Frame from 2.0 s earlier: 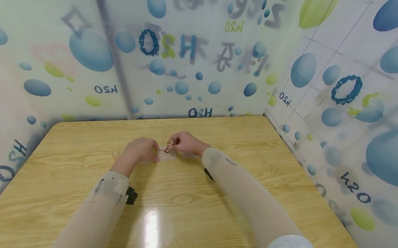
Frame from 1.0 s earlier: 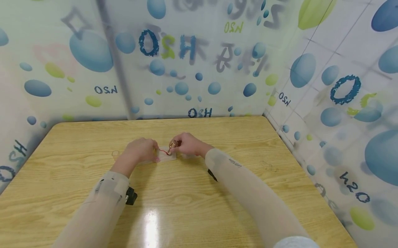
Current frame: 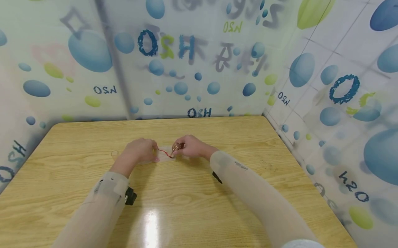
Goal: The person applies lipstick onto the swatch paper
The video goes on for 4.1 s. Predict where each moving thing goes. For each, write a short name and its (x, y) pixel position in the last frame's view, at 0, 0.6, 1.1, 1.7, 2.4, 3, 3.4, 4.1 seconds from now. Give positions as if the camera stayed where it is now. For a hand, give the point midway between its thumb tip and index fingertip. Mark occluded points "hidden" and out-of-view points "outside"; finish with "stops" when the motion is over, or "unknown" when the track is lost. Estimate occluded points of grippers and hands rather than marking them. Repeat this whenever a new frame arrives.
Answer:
silver tube of red lipstick: (175, 149) (177, 149) (179, 142) (179, 137) (169, 136) (160, 140) stops
left hand: (155, 155) (155, 155) (155, 155) (149, 150) (135, 154) (134, 156) (133, 153) (137, 171)
right hand: (170, 153) (172, 153) (178, 144) (177, 140) (163, 138) (155, 142) (153, 141) (151, 140)

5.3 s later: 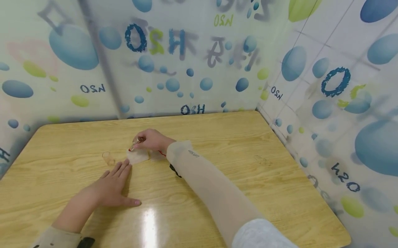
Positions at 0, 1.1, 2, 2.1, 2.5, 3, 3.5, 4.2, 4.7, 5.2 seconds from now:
silver tube of red lipstick: (136, 143) (139, 145) (145, 147) (145, 147) (150, 149) (155, 147) (182, 130) (187, 138) (177, 148) (174, 149)
right hand: (129, 147) (134, 149) (140, 151) (140, 152) (146, 153) (152, 150) (176, 132) (181, 140) (171, 149) (169, 151)

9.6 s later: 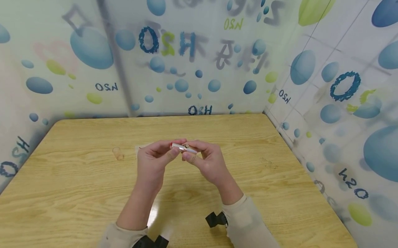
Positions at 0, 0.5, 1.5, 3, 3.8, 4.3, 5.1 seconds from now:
silver tube of red lipstick: (184, 148) (184, 149) (185, 145) (191, 142) stops
clear plastic lipstick cap: (118, 154) (118, 154) (118, 154) (118, 154) (118, 153) (118, 153) (128, 135)
left hand: (177, 145) (174, 147) (175, 143) (116, 149) (117, 150) (116, 149) (124, 133)
right hand: (178, 150) (177, 151) (178, 148) (185, 145) stops

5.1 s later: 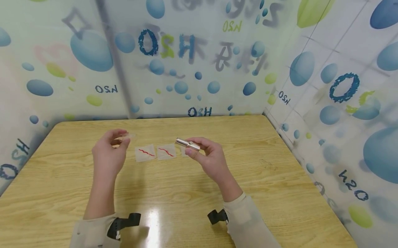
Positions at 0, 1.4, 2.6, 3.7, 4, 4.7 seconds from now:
silver tube of red lipstick: (188, 145) (186, 145) (182, 152) (180, 153) (180, 153) (176, 158)
clear plastic lipstick cap: (126, 137) (158, 146) (169, 152) (168, 153) (169, 151) (172, 151)
left hand: (123, 135) (156, 145) (164, 151) (165, 151) (165, 148) (168, 146)
right hand: (182, 146) (181, 147) (176, 152) (174, 155) stops

